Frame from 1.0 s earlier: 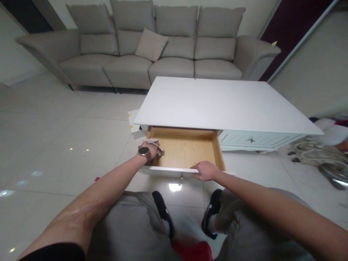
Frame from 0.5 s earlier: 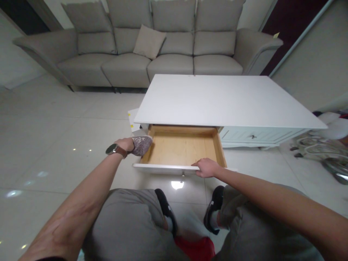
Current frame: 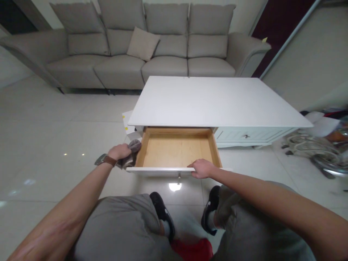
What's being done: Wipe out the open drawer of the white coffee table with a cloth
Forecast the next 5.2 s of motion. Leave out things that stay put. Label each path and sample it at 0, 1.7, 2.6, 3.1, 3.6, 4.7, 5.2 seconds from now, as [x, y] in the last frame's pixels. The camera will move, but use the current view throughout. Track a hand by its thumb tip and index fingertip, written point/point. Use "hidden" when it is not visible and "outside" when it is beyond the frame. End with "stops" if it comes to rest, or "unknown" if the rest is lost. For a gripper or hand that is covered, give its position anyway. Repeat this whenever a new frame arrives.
gray-brown patterned cloth: [131, 152] [146, 138] [144, 144] [122, 138] hidden [141, 138] [142, 137]
left hand: [134, 154]/[131, 155] [147, 144]/[152, 143] [140, 146]/[143, 146] [117, 142]/[115, 139] unknown

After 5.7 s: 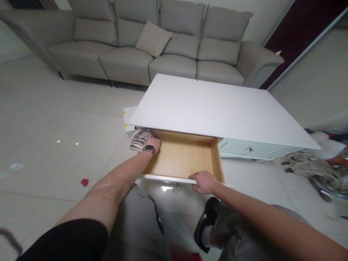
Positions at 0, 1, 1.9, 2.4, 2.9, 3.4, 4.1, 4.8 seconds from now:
gray-brown patterned cloth: [142, 139] [142, 139] [142, 138] [142, 139] [142, 138] [144, 139] [136, 147] [123, 147]
left hand: [157, 142]/[156, 143] [156, 146]/[156, 143] [156, 145]/[156, 144] [156, 144]/[157, 144] [156, 146]/[156, 144] [152, 147]/[156, 142] [135, 150]/[138, 144] [119, 147]/[122, 141]

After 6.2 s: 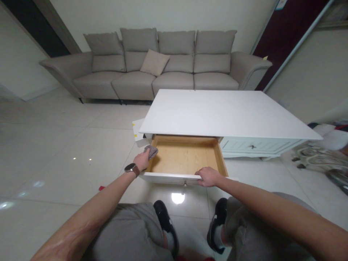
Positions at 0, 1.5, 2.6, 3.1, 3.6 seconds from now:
gray-brown patterned cloth: [151, 152] [152, 151] [152, 147] [159, 147] [166, 152]
left hand: [146, 161]/[149, 152] [151, 155]/[153, 153] [151, 158]/[159, 152] [167, 153]/[169, 147] [169, 162]/[171, 150]

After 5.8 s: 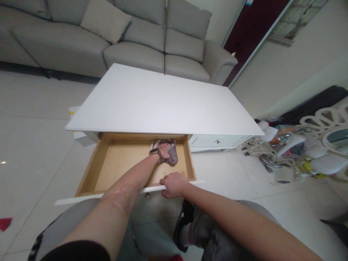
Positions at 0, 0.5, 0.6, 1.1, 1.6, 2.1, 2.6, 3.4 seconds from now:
gray-brown patterned cloth: [166, 151] [129, 159] [126, 159] [102, 159] [80, 163] [99, 148] [100, 144] [69, 173]
left hand: [167, 159]/[170, 148] [128, 172]/[131, 150] unknown

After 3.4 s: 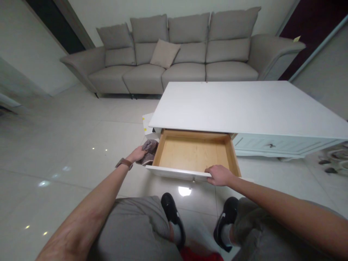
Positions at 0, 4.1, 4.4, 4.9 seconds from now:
gray-brown patterned cloth: [148, 152] [217, 147] [215, 152] [173, 146]
left hand: [149, 151]/[150, 149] [219, 156]/[223, 148] [211, 162]/[221, 160] [174, 158]/[180, 147]

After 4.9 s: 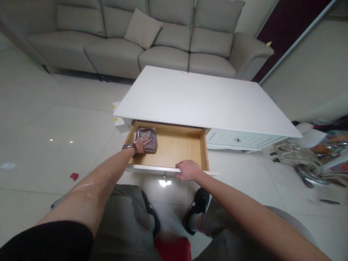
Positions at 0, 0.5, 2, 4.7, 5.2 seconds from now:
gray-brown patterned cloth: [146, 140] [145, 148] [148, 147] hidden hidden
left hand: [146, 153]/[154, 141] [140, 157]/[148, 151] [143, 156]/[151, 150] unknown

